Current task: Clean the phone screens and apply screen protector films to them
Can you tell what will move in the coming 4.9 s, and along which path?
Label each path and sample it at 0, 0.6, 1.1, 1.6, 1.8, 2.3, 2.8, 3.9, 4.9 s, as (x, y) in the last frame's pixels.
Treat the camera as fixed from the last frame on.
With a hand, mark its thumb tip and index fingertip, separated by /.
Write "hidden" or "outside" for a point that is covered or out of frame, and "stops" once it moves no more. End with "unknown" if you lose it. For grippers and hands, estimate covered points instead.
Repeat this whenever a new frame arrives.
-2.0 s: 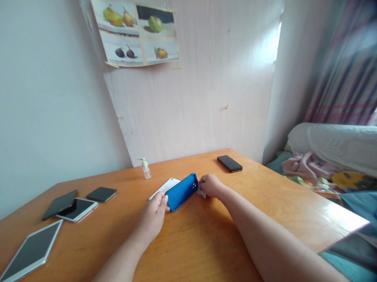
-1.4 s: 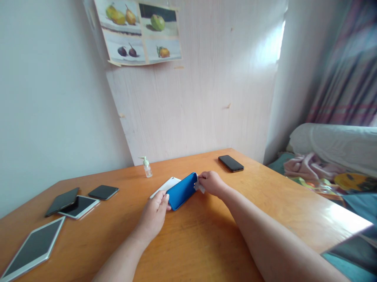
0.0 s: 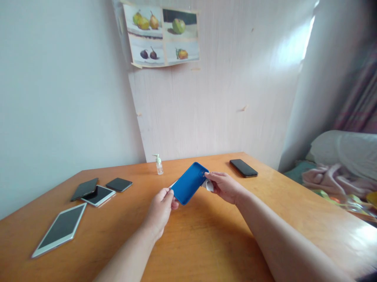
blue phone case: (189, 183) (194, 183) (192, 186) (195, 194) stops
crumpled cleaning wipe: (209, 185) (211, 182) (214, 169) (205, 173) (199, 176) (205, 176) (207, 175) (203, 178) (210, 176)
left hand: (176, 190)/(178, 194) (187, 201)/(188, 196) (184, 196)/(184, 195) (188, 199)/(188, 202) (188, 198)/(187, 202) (189, 200)/(188, 205) stops
right hand: (206, 173)/(207, 180) (207, 171)/(210, 178) (212, 168)/(215, 170) (209, 175)/(208, 178) (201, 180)/(201, 184) (205, 177)/(206, 183) (206, 177)/(208, 184) (203, 179)/(206, 187) (208, 176)/(210, 183)

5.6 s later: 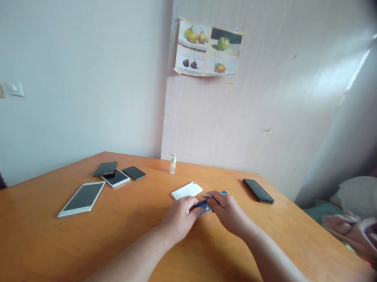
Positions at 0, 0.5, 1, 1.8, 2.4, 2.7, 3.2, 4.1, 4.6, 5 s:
blue phone case: (205, 205) (206, 204) (205, 199) (206, 194) (207, 210) (205, 213) (201, 212) (208, 217) stops
crumpled cleaning wipe: (208, 197) (212, 197) (218, 190) (199, 200) (222, 186) (213, 197) (204, 206) (224, 197) (219, 199) (219, 197)
left hand: (203, 208)/(202, 214) (197, 218)/(197, 217) (200, 207)/(200, 211) (201, 208)/(205, 211) (191, 216)/(199, 213) (204, 222)/(198, 204) (204, 228)/(201, 206) (186, 202)/(180, 189) (184, 203)/(178, 190) (186, 201)/(181, 197)
right hand: (209, 199)/(207, 205) (211, 200)/(211, 205) (216, 189)/(216, 196) (204, 203)/(198, 200) (225, 184)/(223, 185) (216, 198)/(213, 199) (207, 210)/(205, 212) (224, 196)/(222, 200) (219, 197)/(217, 204) (219, 196)/(218, 202)

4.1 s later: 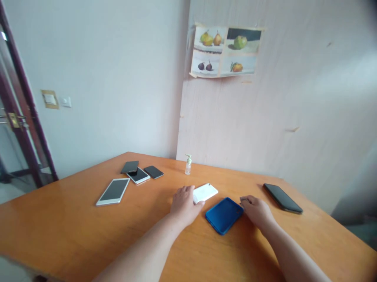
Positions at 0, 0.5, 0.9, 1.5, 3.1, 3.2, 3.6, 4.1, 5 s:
white smartphone: (203, 193) (203, 193) (205, 192) (198, 190) (220, 208) (220, 208) (221, 210) (221, 212) (221, 213)
left hand: (202, 202)/(196, 190) (200, 203)/(194, 190) (202, 201)/(197, 197) (187, 186)/(188, 195) (208, 197)/(207, 207) unknown
right hand: (241, 200)/(239, 204) (236, 201)/(235, 207) (237, 199)/(235, 205) (238, 200)/(236, 204) (240, 200)/(238, 204) (241, 200)/(238, 204) (240, 201)/(237, 202) (239, 203)/(236, 202) (238, 205)/(237, 211)

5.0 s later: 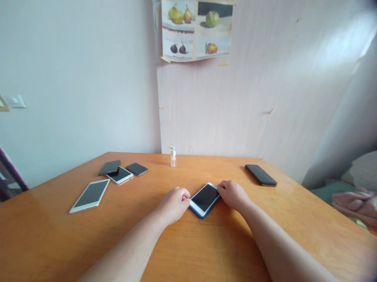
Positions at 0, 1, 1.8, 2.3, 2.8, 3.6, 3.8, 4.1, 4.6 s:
blue phone case: (206, 203) (206, 202) (203, 194) (197, 193) (198, 198) (194, 203) (192, 206) (191, 207) (191, 199)
white smartphone: (205, 198) (206, 198) (203, 192) (199, 191) (201, 196) (198, 202) (196, 205) (195, 205) (193, 197)
left hand: (188, 202)/(190, 201) (210, 224)/(200, 194) (203, 205)/(196, 193) (195, 189)/(196, 187) (198, 191)/(200, 194) (193, 182)/(196, 181) (190, 179)/(195, 181) (189, 179)/(193, 181) (183, 177)/(185, 185)
right hand: (220, 188)/(220, 194) (225, 180)/(224, 186) (208, 185)/(209, 196) (206, 185)/(206, 190) (210, 179)/(209, 186) (205, 181)/(202, 186) (203, 183)/(201, 188) (202, 183)/(201, 191) (197, 194)/(200, 201)

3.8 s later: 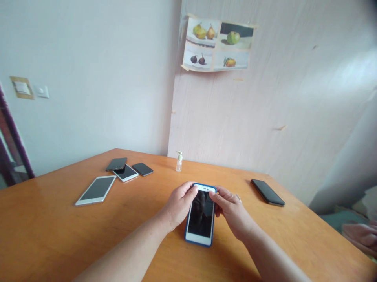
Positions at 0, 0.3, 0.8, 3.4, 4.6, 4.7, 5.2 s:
blue phone case: (201, 215) (201, 216) (199, 207) (268, 183) (264, 185) (264, 185) (261, 189)
white smartphone: (201, 215) (201, 215) (198, 206) (268, 181) (264, 183) (264, 184) (262, 187)
left hand: (199, 187)/(203, 189) (198, 187)/(201, 189) (191, 184)/(191, 192) (207, 205)/(204, 210) stops
right hand: (212, 192)/(208, 198) (210, 193)/(207, 201) (203, 203)/(205, 211) (270, 188)/(283, 184) (263, 189)/(276, 186) (268, 186)/(279, 187) (265, 182)/(265, 184)

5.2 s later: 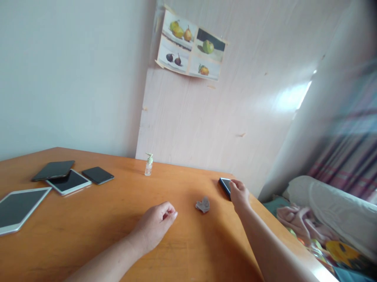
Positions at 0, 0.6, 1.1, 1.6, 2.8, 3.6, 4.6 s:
black smartphone: (54, 170) (54, 170) (54, 170) (54, 170) (56, 171) (118, 179) (165, 190)
left hand: (176, 213)/(173, 220) (175, 215)/(175, 217) (158, 203)/(159, 205) (139, 191)/(136, 188) (71, 177)/(48, 174) (120, 187)/(106, 180) (166, 198)/(157, 191)
right hand: (229, 183)/(229, 184) (185, 207)/(186, 213) (172, 212)/(174, 218) (156, 207)/(157, 215) (138, 208)/(140, 215) (153, 197)/(152, 202) unknown

